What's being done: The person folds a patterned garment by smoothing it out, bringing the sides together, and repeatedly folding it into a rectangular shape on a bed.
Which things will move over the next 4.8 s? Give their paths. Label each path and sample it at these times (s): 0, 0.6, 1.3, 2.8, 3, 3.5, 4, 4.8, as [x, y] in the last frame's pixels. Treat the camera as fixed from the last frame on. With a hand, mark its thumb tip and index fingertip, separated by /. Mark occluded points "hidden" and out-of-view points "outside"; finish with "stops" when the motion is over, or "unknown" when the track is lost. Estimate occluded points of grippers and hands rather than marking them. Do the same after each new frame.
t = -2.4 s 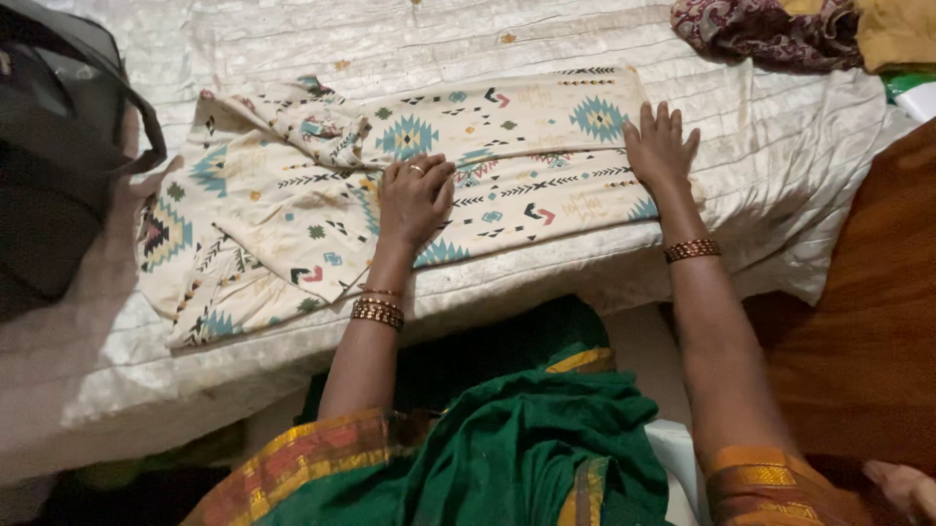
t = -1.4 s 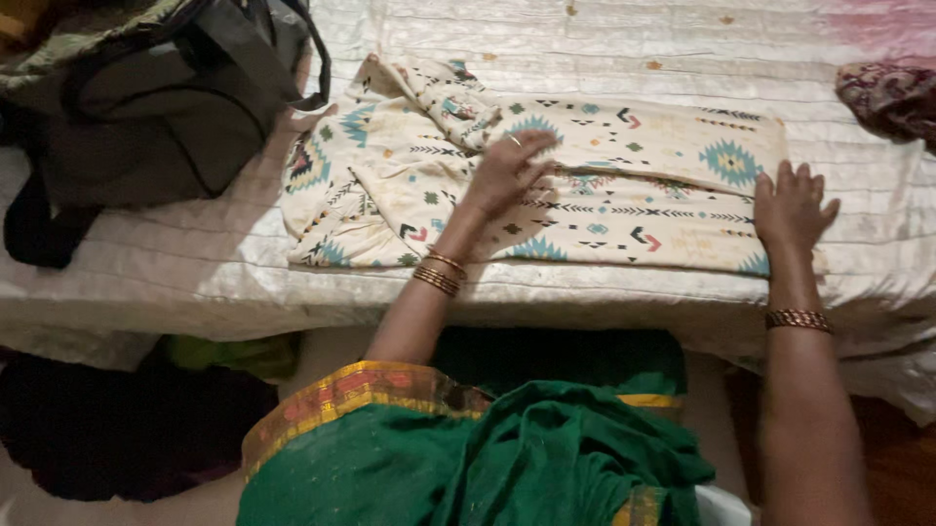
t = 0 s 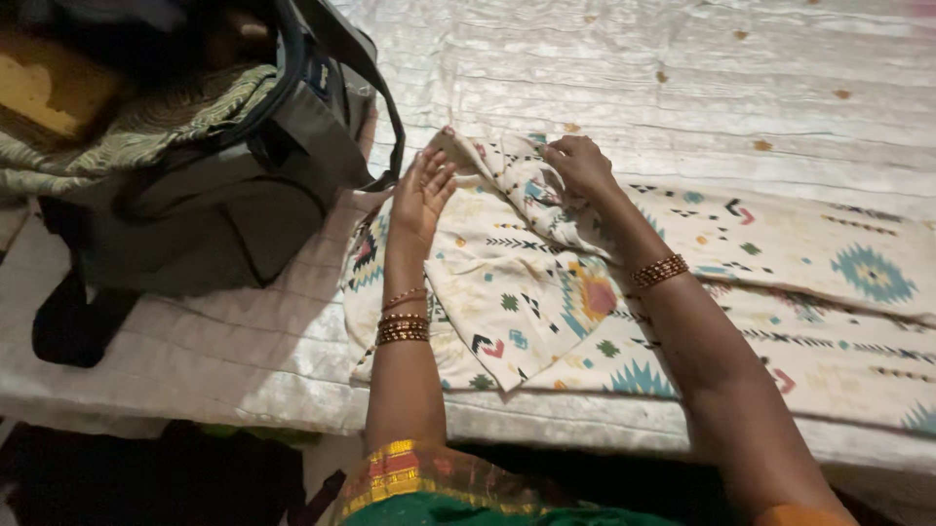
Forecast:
left hand: [417, 158]/[433, 149] [404, 150]/[433, 150] [434, 177]/[427, 151] [437, 160]/[429, 160] [473, 194]/[458, 175] [447, 177]/[440, 164] [465, 244]/[476, 208] [471, 214]/[447, 179]
right hand: [542, 154]/[549, 159] [483, 183]/[484, 178] [540, 187]/[531, 177] [562, 190]/[560, 164] [575, 195]/[560, 150] [574, 188]/[562, 175] [584, 214]/[560, 190] [532, 242]/[517, 229]

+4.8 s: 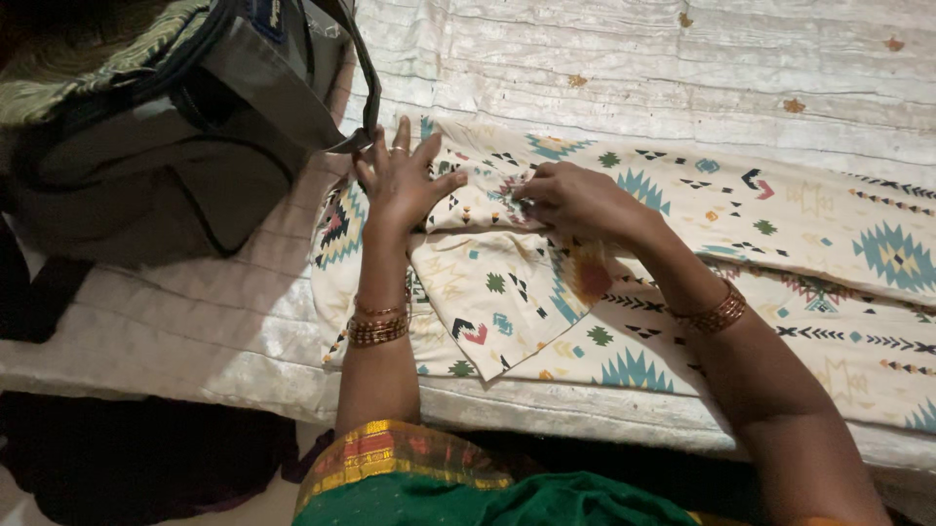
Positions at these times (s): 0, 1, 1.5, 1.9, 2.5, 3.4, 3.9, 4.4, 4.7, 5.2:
left hand: [464, 177]/[439, 135] [457, 140]/[433, 119] [483, 171]/[456, 130] [494, 163]/[470, 128] [485, 160]/[460, 126] [486, 164]/[464, 128] [499, 138]/[479, 120] [707, 280]/[701, 227] [702, 264]/[701, 219] [715, 275]/[724, 256]
right hand: [528, 212]/[514, 196] [481, 239]/[477, 184] [540, 191]/[526, 152] [517, 197]/[516, 153] [606, 180]/[620, 146] [903, 200]/[934, 179] [933, 237]/outside [733, 260]/[746, 225] outside outside

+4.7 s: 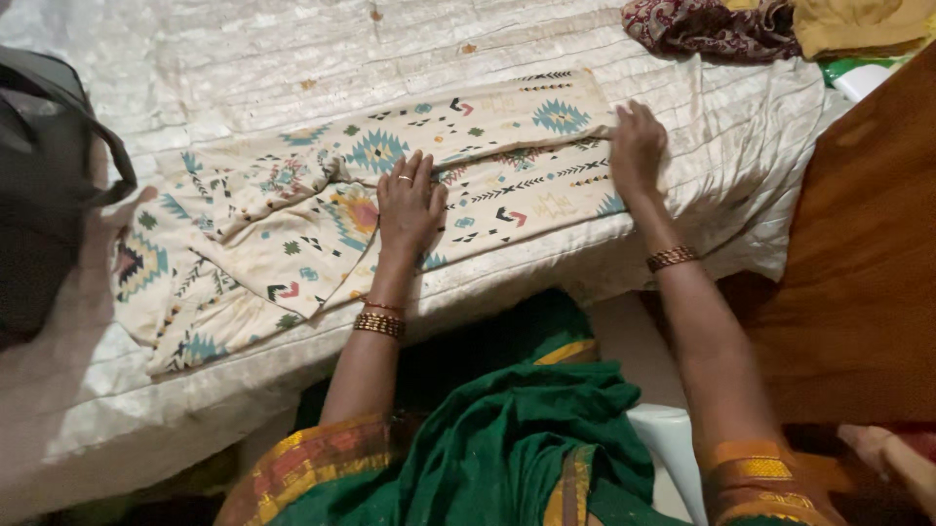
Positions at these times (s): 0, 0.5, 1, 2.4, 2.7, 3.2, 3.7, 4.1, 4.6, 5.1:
left hand: [442, 189]/[426, 158] [452, 193]/[452, 177] [450, 191]/[445, 168] stops
right hand: [617, 128]/[616, 109] [622, 137]/[616, 122] [630, 119]/[627, 121] [445, 139]/[453, 121] [500, 108]/[509, 87] [555, 94]/[564, 71] [491, 122]/[497, 94] [454, 132]/[475, 108] [561, 133]/[588, 112] [607, 158]/[634, 136]

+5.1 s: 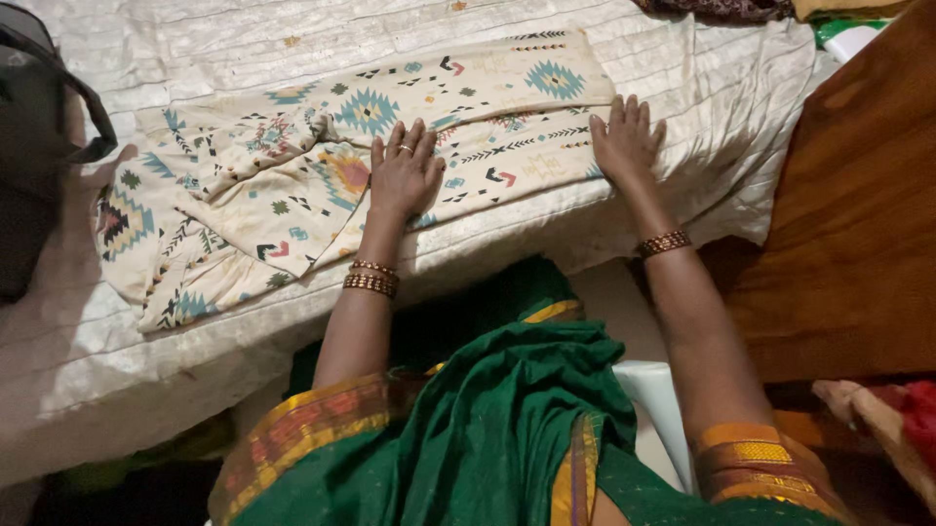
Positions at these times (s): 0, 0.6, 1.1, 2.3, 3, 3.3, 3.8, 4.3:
left hand: [440, 160]/[430, 130] [526, 217]/[513, 170] [530, 224]/[519, 177] [389, 223]/[345, 185] [266, 253]/[208, 234] [197, 266]/[141, 250] [301, 225]/[239, 198] [361, 198]/[297, 169]
right hand: [593, 118]/[621, 96] [518, 163]/[528, 127] [592, 135]/[615, 109] [520, 184]/[519, 150] [496, 187]/[499, 148] [503, 187]/[511, 150] [526, 180]/[533, 147] [526, 163]/[530, 131]

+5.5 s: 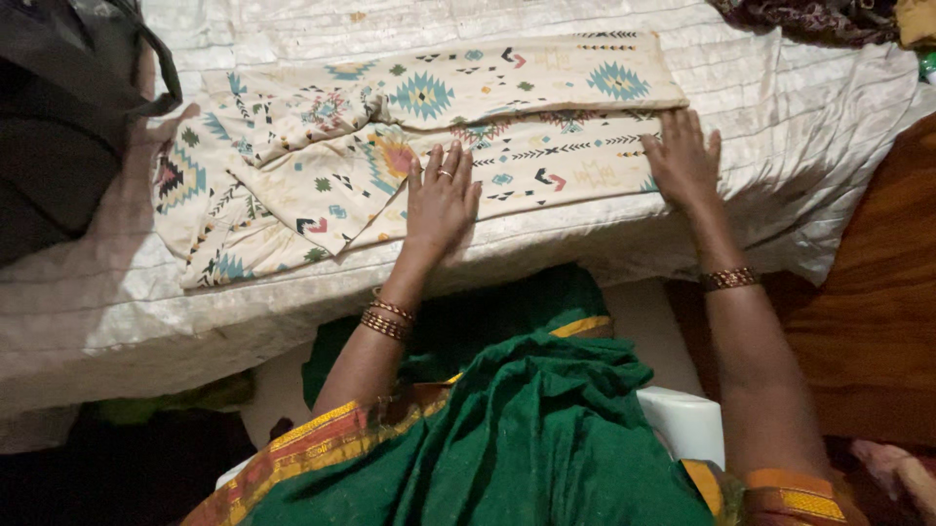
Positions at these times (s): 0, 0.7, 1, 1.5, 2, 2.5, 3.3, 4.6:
left hand: [479, 185]/[465, 150] [514, 160]/[499, 125] [512, 162]/[499, 126] [542, 132]/[524, 88] [561, 147]/[548, 112] [560, 146]/[546, 112] [561, 151]/[549, 120] [259, 129]/[226, 110]
right hand: [646, 134]/[670, 107] [501, 115]/[515, 88] [578, 105]/[594, 80] [644, 87]/[667, 62] [536, 78]/[544, 55] [593, 60]/[611, 36] [553, 104]/[555, 83] [363, 147]/[366, 115]

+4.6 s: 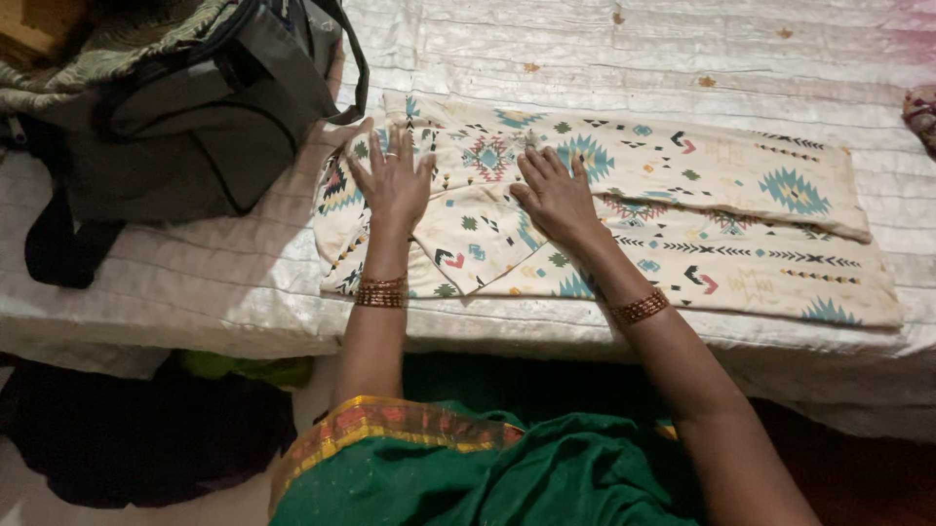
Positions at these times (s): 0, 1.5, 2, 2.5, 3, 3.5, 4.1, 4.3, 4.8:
left hand: [431, 153]/[405, 129] [425, 108]/[396, 91] [457, 156]/[438, 128] [474, 198]/[441, 163] [508, 184]/[474, 141] [504, 199]/[482, 167] [504, 199]/[482, 168] [504, 199]/[484, 168] [509, 200]/[489, 170]
right hand: [514, 188]/[522, 157] [513, 188]/[520, 156] [515, 185]/[523, 153] [511, 189]/[518, 157] [519, 186]/[527, 157] [570, 182]/[584, 166] [810, 195]/[833, 189] [720, 175]/[747, 159] [683, 143]/[700, 123]

